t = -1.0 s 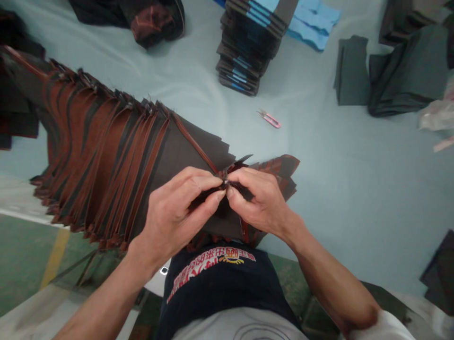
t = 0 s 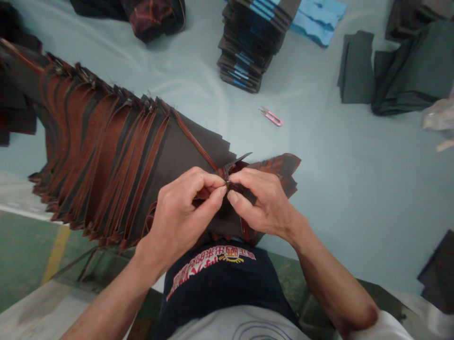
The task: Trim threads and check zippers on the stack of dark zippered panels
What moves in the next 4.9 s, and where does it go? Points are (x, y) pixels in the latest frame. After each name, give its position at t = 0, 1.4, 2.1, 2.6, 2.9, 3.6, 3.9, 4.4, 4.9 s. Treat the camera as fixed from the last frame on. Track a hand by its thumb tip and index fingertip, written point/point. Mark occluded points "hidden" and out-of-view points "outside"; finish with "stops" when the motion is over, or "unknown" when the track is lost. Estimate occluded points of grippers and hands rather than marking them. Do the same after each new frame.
dark panel with brown zipper: (226, 217) (220, 228) (209, 227) (190, 215) (197, 215) (201, 213) (201, 211) (212, 222) (212, 222)
dark panel with brown zipper: (183, 154) (183, 154) (183, 154) (183, 154) (183, 154) (183, 154) (191, 156) (202, 165) (213, 183)
left hand: (218, 187)/(222, 194) (239, 184)/(224, 189) (222, 175)/(219, 185) (174, 147)/(173, 144) (168, 133)/(160, 123) (169, 135)/(164, 126) (170, 133)/(166, 130) (185, 144)/(185, 159) (195, 175)/(204, 187)
right hand: (228, 192)/(226, 196) (226, 195)/(240, 204) (228, 185)/(242, 202) (236, 171)/(239, 192) (234, 170)/(235, 187) (237, 176)/(245, 193) (238, 176)/(246, 193) (241, 175)/(236, 159) (234, 169)/(227, 154)

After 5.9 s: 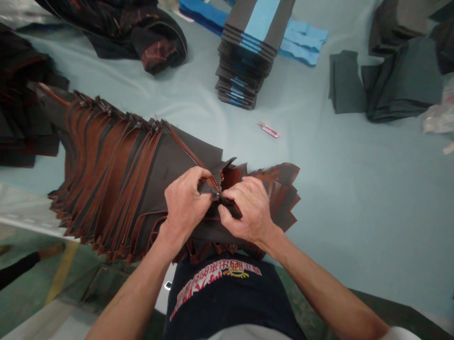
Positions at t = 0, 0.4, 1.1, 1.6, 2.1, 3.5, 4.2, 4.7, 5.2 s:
dark panel with brown zipper: (215, 206) (214, 205) (214, 215) (216, 216) (218, 217) (214, 215) (220, 217) (213, 225) (194, 226)
left hand: (205, 187)/(211, 183) (204, 187)/(209, 181) (206, 202)/(210, 200) (206, 202)/(215, 198) (210, 204)/(214, 194) (214, 176)/(212, 180) (211, 188)/(217, 183) (203, 187)/(211, 189) (158, 164)/(150, 153)
right hand: (224, 201)/(222, 199) (214, 196)/(219, 204) (214, 203)/(220, 207) (213, 203)/(220, 209) (215, 196)/(217, 202) (212, 185)/(218, 195) (224, 170)/(228, 194) (203, 181)/(210, 192) (212, 194)/(219, 201)

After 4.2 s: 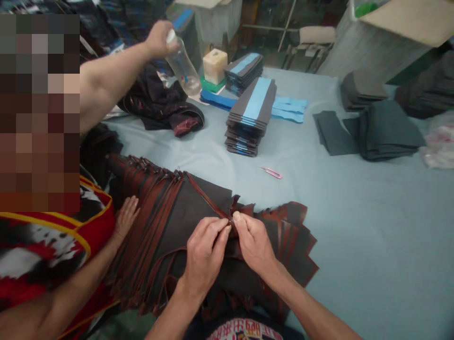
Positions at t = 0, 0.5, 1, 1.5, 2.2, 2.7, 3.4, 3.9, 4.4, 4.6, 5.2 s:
dark panel with brown zipper: (233, 257) (226, 269) (202, 270) (200, 255) stops
dark panel with brown zipper: (195, 208) (195, 208) (195, 208) (195, 208) (198, 218) (200, 222) (198, 224) (203, 223) (202, 226) (203, 227) (206, 228)
left hand: (224, 228)/(229, 224) (218, 227)/(225, 229) (180, 204)/(175, 196) (179, 198)/(178, 192) (188, 191)/(194, 195) (193, 207)/(195, 211) (191, 200)/(197, 197) (197, 214)/(202, 201) (193, 220)/(198, 209) (195, 218)/(197, 211) (196, 216)/(197, 214)
right hand: (235, 213)/(239, 234) (218, 222)/(224, 232) (226, 234)/(231, 240) (206, 209)/(211, 211) (212, 197)/(215, 194) (214, 201)/(206, 193) (206, 209)/(203, 197) (196, 211)/(199, 214) (199, 217)/(198, 219) stops

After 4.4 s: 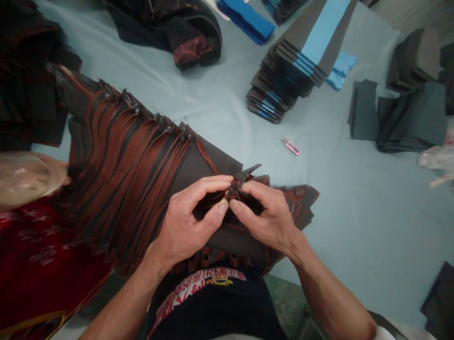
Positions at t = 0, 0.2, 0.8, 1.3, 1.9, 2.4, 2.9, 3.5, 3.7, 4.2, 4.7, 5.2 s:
dark panel with brown zipper: (231, 208) (230, 209) (235, 211) (234, 213) (234, 212) (234, 216) (234, 218) (223, 221) (222, 222) (226, 228) (225, 242) (225, 242)
left hand: (224, 203)/(232, 189) (226, 200)/(231, 192) (227, 197)/(233, 196) (225, 197)/(227, 202) (225, 197)/(228, 203) (247, 205)/(218, 203) (247, 193)/(228, 199) (238, 186)/(227, 199) (218, 177)/(214, 187) (187, 161)/(183, 156) (186, 159)/(181, 152) (186, 167)/(182, 161)
right hand: (231, 198)/(230, 201) (232, 199)/(230, 203) (233, 197)/(232, 205) (233, 199)/(228, 209) (231, 198)/(231, 211) (235, 208)/(237, 222) (242, 198)/(239, 212) (232, 195)/(241, 212) (236, 190)/(244, 209) (228, 190)/(231, 202) (207, 178)/(208, 168) (206, 176)/(209, 164)

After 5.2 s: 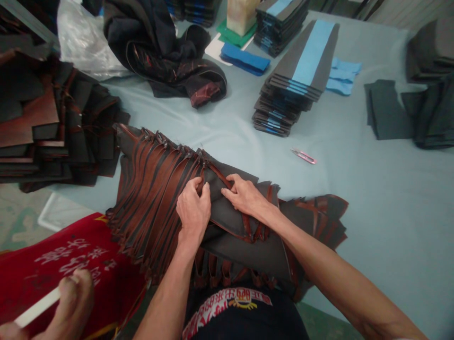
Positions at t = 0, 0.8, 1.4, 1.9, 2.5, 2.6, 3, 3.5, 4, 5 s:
dark panel with brown zipper: (226, 206) (226, 206) (226, 206) (227, 201) (240, 223) (241, 230) (235, 230) (235, 224) (237, 229) (239, 225)
left hand: (205, 184)/(201, 179) (201, 187)/(203, 176) (205, 183)/(203, 181) (221, 163)/(218, 171) (232, 204)/(237, 203) (240, 212)/(243, 213) (223, 212)/(225, 224) (211, 190)/(214, 187) (231, 212)/(233, 213) (232, 210)/(236, 213)
right hand: (223, 190)/(225, 180) (224, 190)/(225, 180) (224, 190)/(225, 180) (226, 190)/(225, 185) (237, 201)/(240, 198) (232, 208)/(235, 206) (236, 210)/(232, 213) (243, 214)/(241, 220) (239, 211)/(236, 215) (240, 208)/(237, 214)

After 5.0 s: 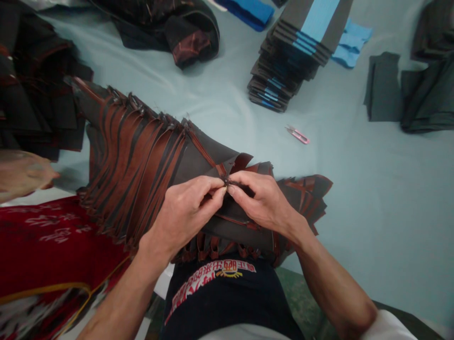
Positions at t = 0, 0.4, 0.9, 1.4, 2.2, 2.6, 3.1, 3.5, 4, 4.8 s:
left hand: (219, 188)/(224, 191) (221, 188)/(225, 193) (223, 190)/(219, 194) (225, 189)/(224, 194) (222, 189)/(220, 195) (229, 183)/(216, 190) (226, 186)/(218, 189) (225, 179)/(225, 184) (216, 197)/(225, 190) (223, 185)/(228, 183)
right hand: (229, 186)/(225, 192) (228, 186)/(229, 193) (231, 192)/(229, 196) (229, 189)/(235, 194) (227, 189)/(229, 196) (230, 180)/(221, 175) (231, 182)/(228, 192) (240, 186)/(237, 191) (235, 181)/(233, 184) (236, 185)/(228, 189)

